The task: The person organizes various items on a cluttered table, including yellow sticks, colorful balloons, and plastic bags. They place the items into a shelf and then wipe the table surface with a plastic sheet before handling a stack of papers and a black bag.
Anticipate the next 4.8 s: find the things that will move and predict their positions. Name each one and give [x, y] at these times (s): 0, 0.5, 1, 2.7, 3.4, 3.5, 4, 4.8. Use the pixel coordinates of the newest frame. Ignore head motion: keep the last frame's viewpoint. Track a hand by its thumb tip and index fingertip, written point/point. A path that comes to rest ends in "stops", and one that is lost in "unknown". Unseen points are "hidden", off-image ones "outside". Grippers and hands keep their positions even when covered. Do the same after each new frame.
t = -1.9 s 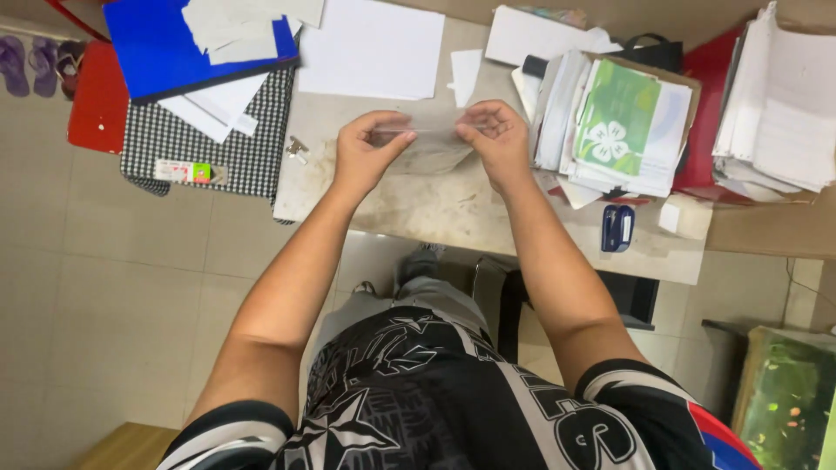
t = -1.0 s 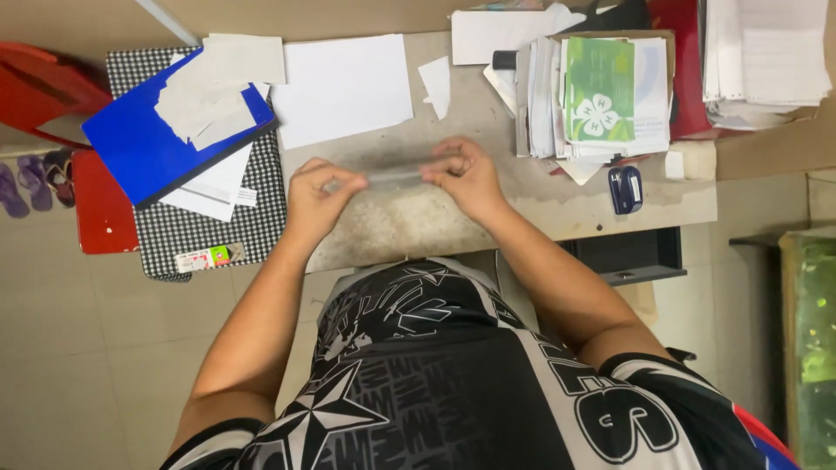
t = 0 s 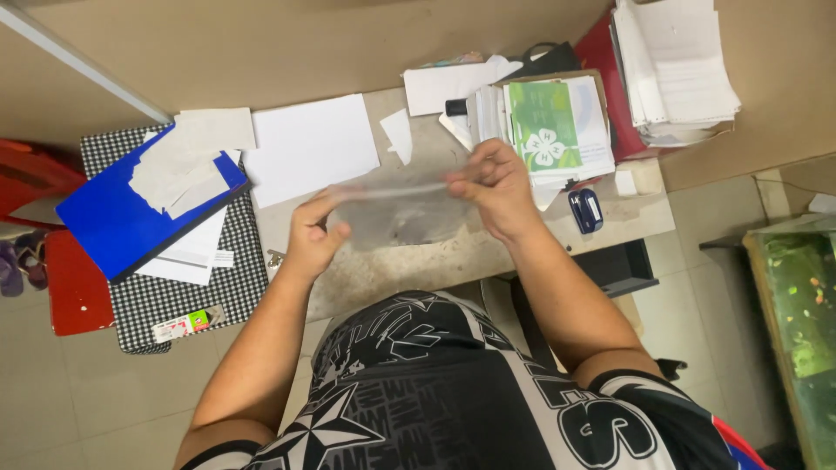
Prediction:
clear zip bag with small items: [402, 213] [469, 136] [633, 42] outside hidden hidden hidden hidden
cardboard box of papers with green booklet: [542, 131] [542, 131] [542, 131] [542, 131] [542, 131] [542, 131] [542, 131] [520, 104]
left hand: [353, 218]/[359, 200] [424, 200]/[428, 186] [568, 93]/[571, 71] outside [505, 152]/[510, 132] [482, 171]/[486, 156] [432, 203]/[436, 194] [497, 95]/[483, 95]
right hand: [453, 190]/[470, 167] [491, 174]/[501, 142] [649, 112]/[672, 79] outside [554, 129]/[558, 111] [521, 146]/[520, 129] [503, 179]/[505, 169] [604, 98]/[582, 102]

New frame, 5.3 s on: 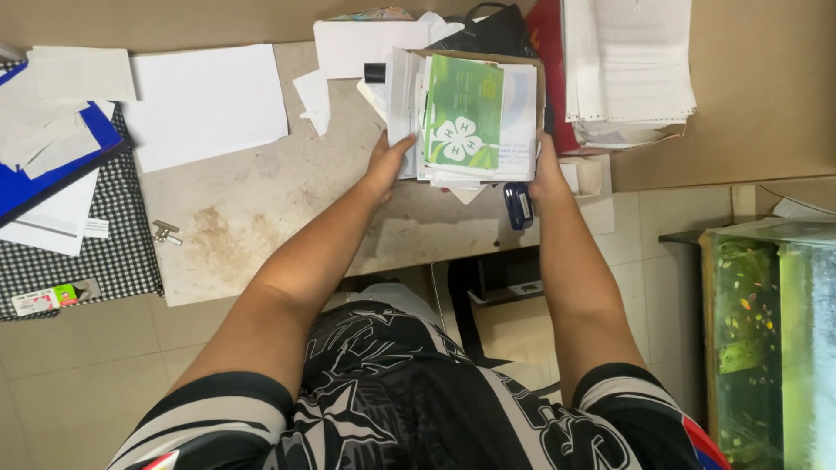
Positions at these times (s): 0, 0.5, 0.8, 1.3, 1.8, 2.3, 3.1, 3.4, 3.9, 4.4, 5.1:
cardboard box of papers with green booklet: [465, 117] [441, 138] [346, 204] [307, 210] [287, 210] stops
white paper sheets: [206, 107] [206, 107] [206, 107] [206, 107] [206, 107] [239, 87] [160, 141] [166, 158] [147, 185] [235, 241] [256, 218]
left hand: [409, 135]/[404, 127] [387, 182]/[360, 146] [307, 251]/[288, 216] [278, 253]/[261, 228] [271, 253]/[240, 237] [262, 250]/[241, 232] [215, 133]/[215, 117] [213, 164]/[213, 142] [184, 184]/[189, 164] [220, 219]/[235, 200] [234, 221]/[227, 201]
right hand: [539, 128]/[512, 132] [514, 172]/[501, 169] [431, 223]/[428, 221] [403, 211]/[397, 218] [321, 109]/[332, 103] [323, 108]/[322, 95] [295, 134]/[302, 86] [306, 153]/[303, 128] [332, 158]/[317, 146] [350, 194]/[345, 170] [361, 192]/[368, 164]

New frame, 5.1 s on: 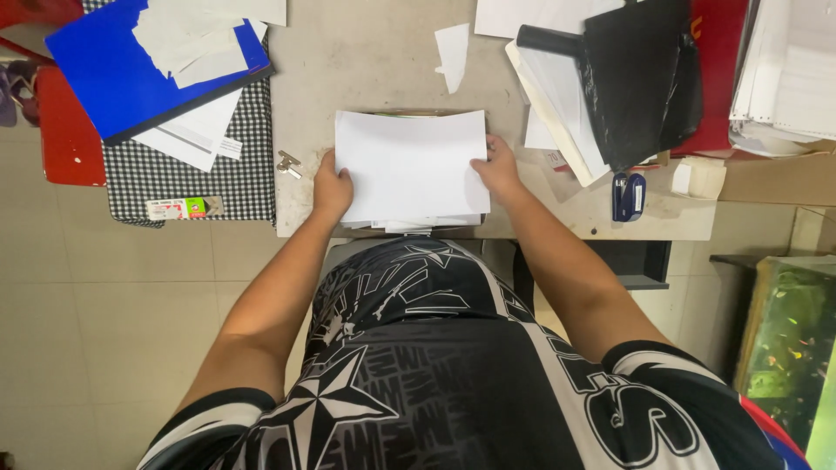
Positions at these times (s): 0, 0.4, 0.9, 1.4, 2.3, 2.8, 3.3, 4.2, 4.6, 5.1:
white paper sheets: [411, 166] [414, 165] [479, 134] stops
black plastic bag: [640, 82] [640, 82] [640, 82] [647, 66] [641, 65] [693, 69] [550, 140] [570, 154] [552, 177] [538, 162]
left hand: [344, 170]/[339, 148] [354, 180]/[331, 146] [393, 185]/[392, 165] [420, 191]/[421, 174] [457, 186]/[460, 175] [497, 163]/[498, 147] [510, 139]/[504, 116] [489, 137]/[503, 111] [461, 107]/[488, 129] [480, 162]/[472, 119]
right hand: [471, 163]/[481, 136] [471, 176]/[475, 144] [573, 134]/[586, 110] [608, 111]/[636, 71] [607, 109]/[628, 67] [692, 77]/[730, 21] [571, 152]/[575, 125] [602, 166]/[591, 141] [586, 163]/[592, 171] [594, 159]/[567, 140]

